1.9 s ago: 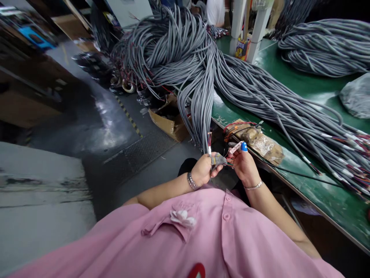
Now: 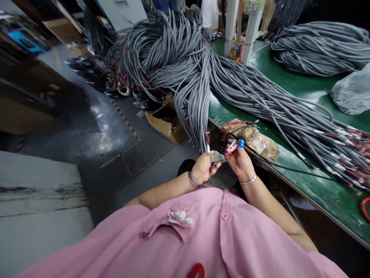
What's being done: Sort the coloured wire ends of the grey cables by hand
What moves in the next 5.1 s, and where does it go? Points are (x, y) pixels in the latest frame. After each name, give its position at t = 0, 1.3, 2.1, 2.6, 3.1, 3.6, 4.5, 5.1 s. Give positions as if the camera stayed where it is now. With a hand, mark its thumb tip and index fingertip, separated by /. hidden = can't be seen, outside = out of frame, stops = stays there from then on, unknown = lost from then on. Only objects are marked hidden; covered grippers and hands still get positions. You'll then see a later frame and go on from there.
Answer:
grey cables with coloured wire ends: (210, 152) (209, 154) (207, 153) (208, 153) (208, 154) (206, 154) (207, 154) (207, 161)
left hand: (221, 156)/(220, 159) (223, 156)/(221, 160) (221, 154)/(219, 157) (222, 155)/(220, 158) (221, 156)/(220, 160) (220, 154)/(219, 157) (221, 155)/(219, 158) (222, 163)/(218, 167)
right hand: (239, 141)/(233, 145) (239, 140)/(233, 145) (239, 143)/(233, 147) (242, 140)/(233, 146) (245, 141)/(233, 145) (241, 142)/(235, 145) (240, 142)/(235, 145) (230, 161)/(229, 164)

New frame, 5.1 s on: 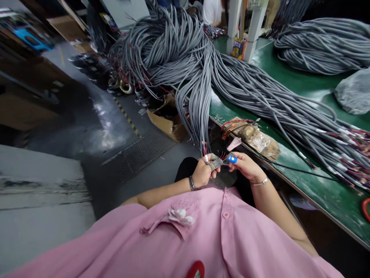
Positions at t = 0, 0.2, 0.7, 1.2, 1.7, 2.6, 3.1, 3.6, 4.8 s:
grey cables with coloured wire ends: (207, 158) (207, 159) (205, 159) (212, 164) (207, 158) (204, 157) (206, 159) (203, 156) (202, 157)
left hand: (222, 161)/(218, 165) (222, 161)/(218, 166) (220, 161)/(216, 167) (226, 170)/(220, 174) (221, 159)/(217, 164) (219, 157)/(216, 162) (219, 159)/(217, 164) (217, 156)/(215, 161) (215, 156)/(213, 161)
right hand: (230, 159)/(229, 162) (228, 160)/(227, 162) (235, 158)/(233, 162) (224, 164)/(225, 165) (227, 163)/(226, 162) (224, 160)/(226, 161) (221, 157)/(223, 159) (222, 158)/(223, 159) (223, 159)/(225, 162)

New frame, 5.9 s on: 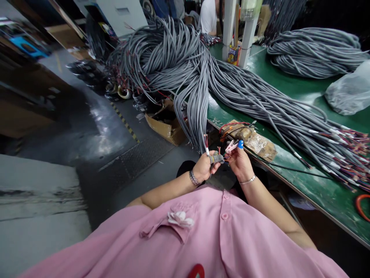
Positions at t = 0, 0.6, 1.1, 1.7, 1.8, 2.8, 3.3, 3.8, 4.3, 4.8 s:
grey cables with coloured wire ends: (208, 152) (204, 156) (206, 154) (204, 156) (204, 157) (204, 157) (207, 163) (205, 160) (204, 161) (202, 158)
left hand: (222, 156)/(219, 161) (218, 157)/(217, 160) (220, 155)/(218, 159) (219, 157)/(216, 161) (219, 157)/(216, 161) (218, 156)/(215, 161) (222, 164)/(218, 170) (219, 161)/(216, 167) (218, 161)/(216, 166) (216, 157)/(214, 162)
right hand: (240, 141)/(233, 146) (238, 144)/(232, 146) (238, 142)/(232, 147) (243, 142)/(230, 146) (238, 143)/(230, 146) (242, 143)/(230, 149) (224, 161)/(226, 162) (228, 163)/(225, 162) (221, 157)/(223, 160) (221, 158)/(223, 159)

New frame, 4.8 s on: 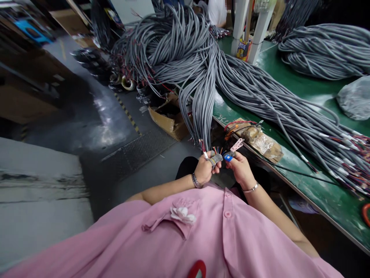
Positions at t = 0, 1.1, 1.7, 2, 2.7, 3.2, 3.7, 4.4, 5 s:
grey cables with coloured wire ends: (206, 155) (213, 154) (210, 153) (212, 153) (209, 154) (212, 154) (208, 156) (213, 160) (208, 156)
left hand: (221, 155)/(218, 161) (230, 156)/(225, 162) (227, 153)/(222, 159) (227, 153)/(223, 158) (225, 153)/(221, 157) (228, 153)/(223, 157) (224, 155)/(219, 159) (228, 163)/(222, 166) (224, 155)/(220, 161)
right hand: (226, 157)/(228, 158) (246, 141)/(236, 147) (245, 142)/(236, 147) (244, 142)/(237, 145) (243, 144)/(236, 146) (243, 143)/(238, 144) (246, 145)/(237, 150) (227, 157)/(225, 157) (241, 148)/(233, 151)

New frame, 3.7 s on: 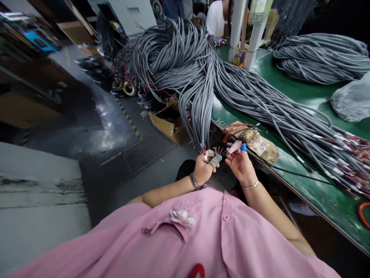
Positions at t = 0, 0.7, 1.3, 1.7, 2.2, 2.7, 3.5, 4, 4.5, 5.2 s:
grey cables with coloured wire ends: (206, 158) (212, 161) (207, 157) (211, 156) (210, 157) (211, 161) (216, 170) (212, 164) stops
left hand: (221, 156)/(217, 160) (226, 164)/(220, 167) (222, 157)/(218, 162) (226, 155)/(220, 160) (225, 157)/(220, 162) (223, 161)/(225, 166) (228, 177)/(224, 177) (219, 164)/(218, 168) (222, 166)/(219, 171) (221, 162)/(219, 166)
right hand: (243, 146)/(235, 152) (224, 159)/(223, 158) (239, 150)/(231, 153) (242, 145)/(234, 149) (246, 146)/(235, 150) (233, 160)/(230, 158) (225, 169)/(226, 168) (223, 168)/(224, 168) (221, 162)/(222, 163) (223, 162)/(225, 163)

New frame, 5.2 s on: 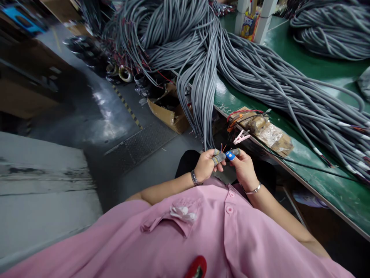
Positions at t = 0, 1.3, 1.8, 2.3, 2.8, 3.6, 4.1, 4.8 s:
grey cables with coloured wire ends: (217, 154) (221, 159) (221, 158) (222, 154) (225, 147) stops
left hand: (225, 155)/(223, 159) (230, 165)/(224, 169) (230, 163)/(225, 169) (228, 158)/(226, 162) (235, 150)/(232, 155) (232, 152)/(229, 157) (233, 150)/(231, 155) (231, 152)/(227, 156)
right hand: (228, 154)/(230, 156) (239, 155)/(234, 155) (230, 159)/(231, 160) (254, 140)/(240, 145) (252, 131)/(241, 137) (251, 135)/(243, 138) (253, 131)/(239, 136) (251, 134)/(241, 136)

